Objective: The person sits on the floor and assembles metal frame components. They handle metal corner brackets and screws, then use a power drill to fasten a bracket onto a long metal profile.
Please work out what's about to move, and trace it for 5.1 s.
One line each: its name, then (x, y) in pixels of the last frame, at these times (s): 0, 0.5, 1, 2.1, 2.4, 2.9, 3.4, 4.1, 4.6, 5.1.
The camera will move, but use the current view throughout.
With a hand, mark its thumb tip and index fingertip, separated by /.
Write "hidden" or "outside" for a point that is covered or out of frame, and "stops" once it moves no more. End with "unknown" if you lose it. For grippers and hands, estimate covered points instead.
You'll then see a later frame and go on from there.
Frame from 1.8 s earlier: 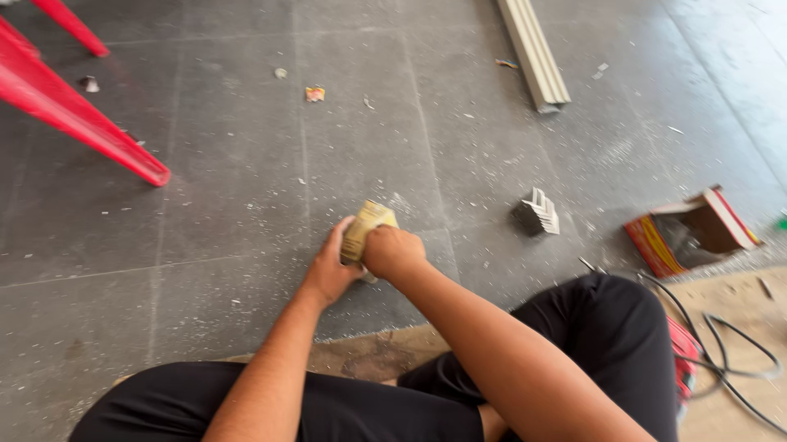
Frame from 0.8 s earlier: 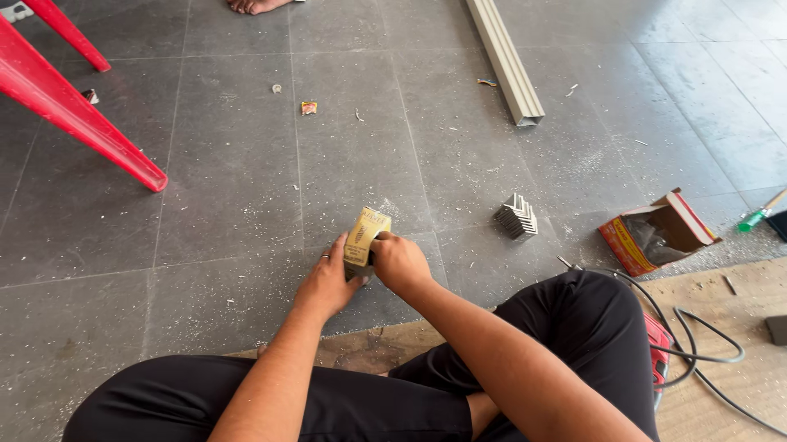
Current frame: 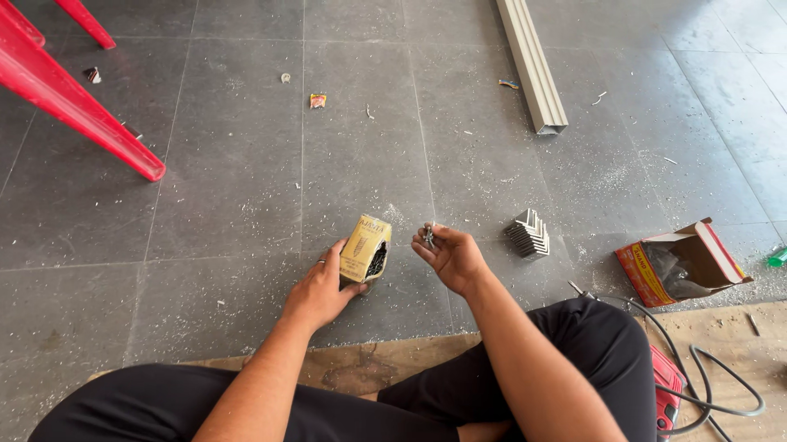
small bunch of silver screws: (427, 235) (432, 246) (422, 261) (418, 267) (415, 267) (399, 272) (399, 270) (398, 271) stops
left hand: (365, 288)/(341, 239) (356, 278)/(343, 225) (372, 240)/(414, 240) (375, 251)/(407, 248) stops
right hand: (434, 226)/(426, 225) (440, 232)/(425, 224) (427, 260)/(412, 243) (426, 238)/(410, 244) (429, 234)/(412, 238) (420, 240)/(413, 244) (440, 243)/(422, 232) (433, 228)/(416, 234) (421, 239)/(420, 257) (439, 231)/(426, 221)

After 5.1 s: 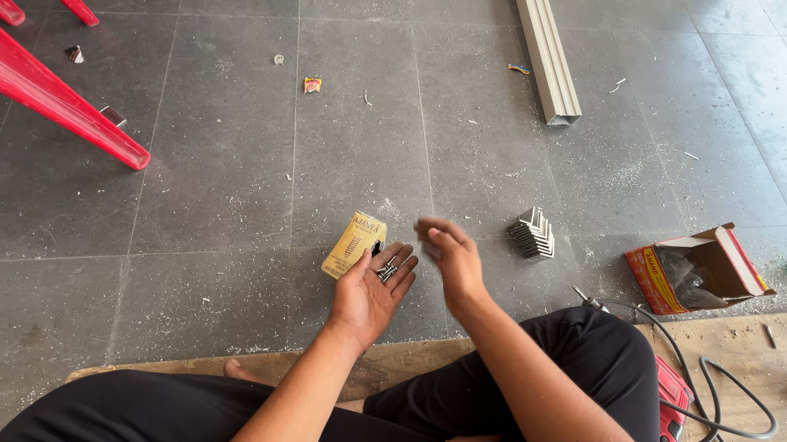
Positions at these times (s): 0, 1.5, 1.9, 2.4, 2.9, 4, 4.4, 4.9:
small bunch of silver screws: (386, 271) (439, 247) stops
handful of silver screws: hidden hidden hidden hidden hidden (436, 282) (416, 297) (424, 291)
left hand: (365, 249)/(401, 245) (362, 282)/(335, 219) (363, 292)/(331, 224) (356, 296)/(325, 236) (351, 289)/(324, 235) (342, 261)/(376, 251) (356, 275)/(386, 272) (357, 277)/(381, 272)
right hand: (434, 231)/(421, 219) (361, 274)/(368, 262) (360, 273)/(363, 261) (362, 266)/(366, 259) (378, 271)/(366, 257) (432, 261)/(420, 255) (408, 267)/(389, 276) (413, 262)/(400, 268)

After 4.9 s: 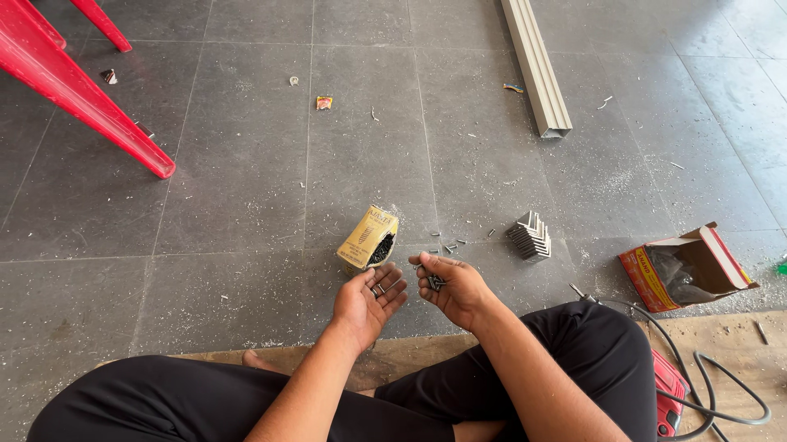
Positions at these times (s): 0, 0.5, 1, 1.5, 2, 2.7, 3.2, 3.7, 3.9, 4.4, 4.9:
handful of silver screws: (434, 281) (426, 284) (426, 280) (407, 280) (419, 279) (417, 281) (413, 277) (381, 293) stops
right hand: (425, 254)/(412, 260) (426, 255)/(401, 267) (424, 261)/(407, 260) (416, 265)/(388, 260) (415, 260)/(404, 253) (414, 247)/(398, 264) (416, 259)/(401, 255) (408, 259)/(407, 262) (400, 263)/(397, 272) (413, 248)/(408, 257) (420, 250)/(403, 257)

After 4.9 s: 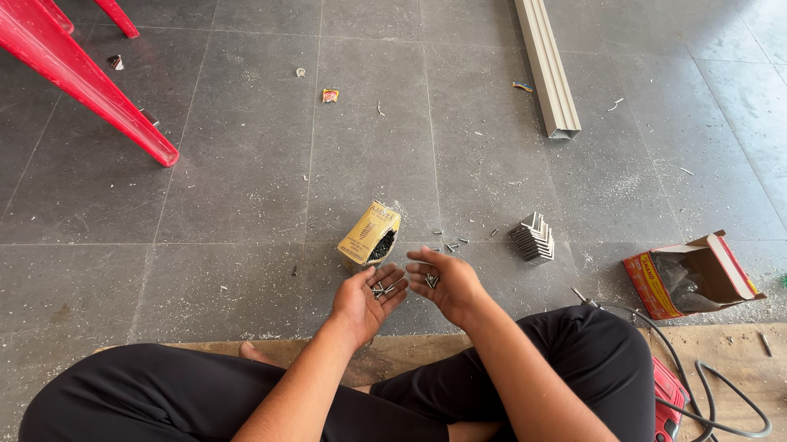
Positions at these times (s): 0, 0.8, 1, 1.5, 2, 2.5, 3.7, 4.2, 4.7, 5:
handful of silver screws: (382, 290) (382, 292) (380, 291) (381, 291) (379, 291) (377, 289) (381, 291) (387, 289) (418, 283) (428, 272)
left hand: (371, 268)/(394, 268) (372, 267)/(391, 267) (371, 267)/(393, 268) (371, 267)/(393, 269) (371, 268)/(393, 269) (370, 268)/(393, 268) (373, 268)/(393, 269) (379, 267)/(403, 263) (390, 272)/(410, 258) (383, 274)/(398, 270)
right hand: (425, 248)/(408, 254) (403, 275)/(392, 269) (415, 258)/(406, 258) (413, 250)/(409, 256) (426, 254)/(419, 246) (430, 237)/(414, 242) (423, 255)/(412, 227) (421, 271)/(405, 277) (417, 266)/(410, 266) (472, 238)/(467, 235)

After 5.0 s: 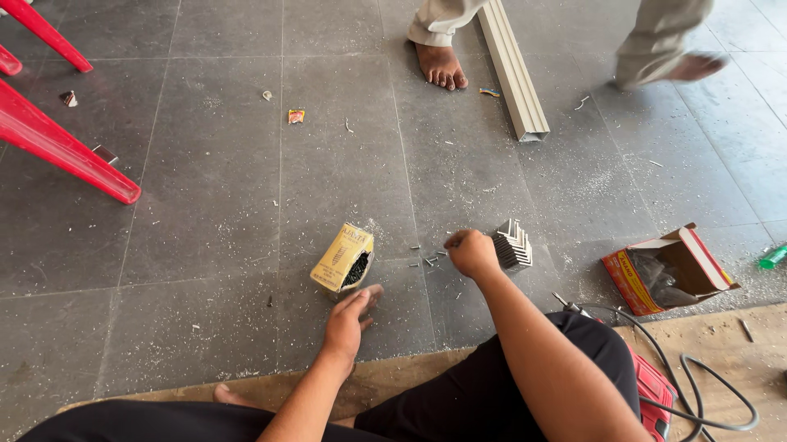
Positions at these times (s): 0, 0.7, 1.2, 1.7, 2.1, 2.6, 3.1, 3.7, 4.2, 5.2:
yellow cardboard screw box: (343, 259) (343, 259) (343, 259) (343, 259) (343, 259) (342, 248) (380, 241) outside outside outside
red and yellow cardboard box: (667, 270) (667, 270) (667, 270) (667, 270) (667, 270) (667, 270) (667, 270) (667, 270) (667, 270) (685, 265)
small bunch of silver screws: (432, 257) (432, 257) (432, 257) (421, 245) (412, 245) (421, 246) stops
handful of silver screws: (410, 285) (430, 257) (433, 255) (424, 251) (412, 246) (421, 246) stops
left hand: (363, 293)/(379, 287) (361, 289)/(377, 289) (363, 289)/(379, 289) (365, 294)/(372, 294) (356, 298)/(347, 306) (337, 283)/(321, 274) (332, 282)/(317, 270) (358, 281)/(344, 269) (345, 280)/(328, 270) (359, 284)/(347, 271)
right hand: (452, 248)/(447, 246) (476, 240)/(473, 229) (437, 272)/(443, 248) (438, 244)/(429, 235) (423, 252)/(404, 234) (362, 272)/(346, 225) (381, 257)/(399, 223) outside outside (697, 295)/(704, 306)

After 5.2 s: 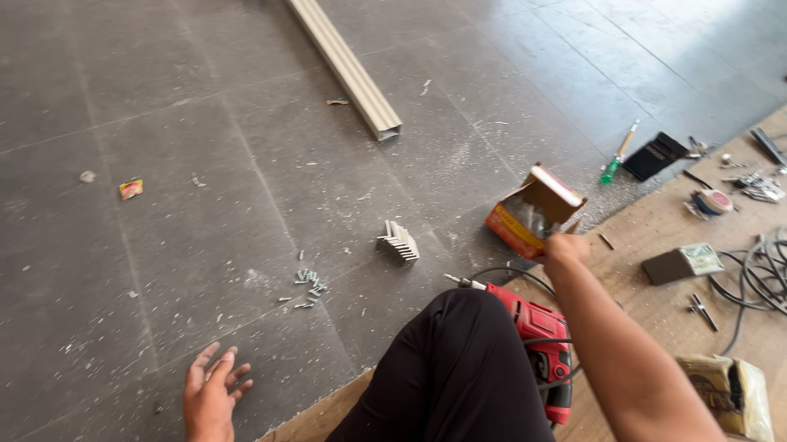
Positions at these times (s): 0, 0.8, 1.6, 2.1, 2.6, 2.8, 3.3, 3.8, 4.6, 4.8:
red and yellow cardboard box: (534, 215) (76, 382) (58, 404) (72, 403) (67, 407) (48, 413) (24, 426) (44, 431) stops
handful of short dark screws: hidden hidden hidden hidden hidden hidden (145, 356) (238, 358) (251, 360) (243, 363)
left hand: (228, 358)/(215, 347) (102, 420)/(77, 375) (61, 404)/(74, 382) (74, 402)/(77, 379) (86, 400)/(71, 381) (77, 402)/(68, 380) (80, 386)/(84, 365) (156, 376)/(191, 352) (182, 370)/(223, 352) (186, 368)/(227, 353)
right hand: (549, 238)/(558, 244) (162, 349)/(162, 338) (139, 378)/(120, 376) (131, 383)/(109, 371) (130, 386)/(110, 386) (126, 372)/(110, 374) (146, 335)/(132, 341) (223, 345)/(208, 356) (240, 344)/(221, 353) (225, 347)/(212, 353)

